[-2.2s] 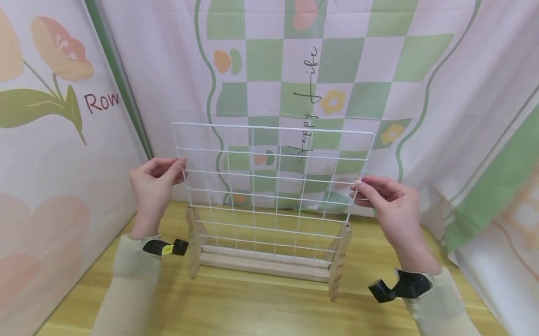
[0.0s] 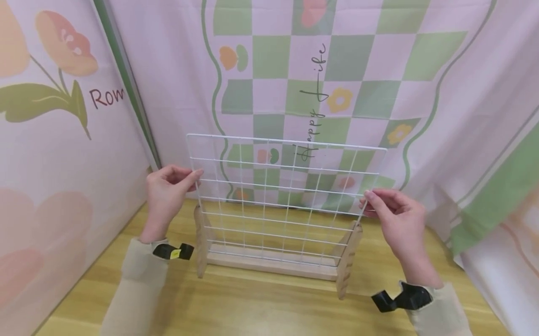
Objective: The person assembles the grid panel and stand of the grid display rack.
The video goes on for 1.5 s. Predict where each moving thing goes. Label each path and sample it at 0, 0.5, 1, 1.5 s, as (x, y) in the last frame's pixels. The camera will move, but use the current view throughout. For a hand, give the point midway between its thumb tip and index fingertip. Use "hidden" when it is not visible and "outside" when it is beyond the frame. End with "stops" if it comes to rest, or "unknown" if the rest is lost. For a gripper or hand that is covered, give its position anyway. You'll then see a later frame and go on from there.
right hand: (379, 193) (380, 194) (389, 193) (396, 212)

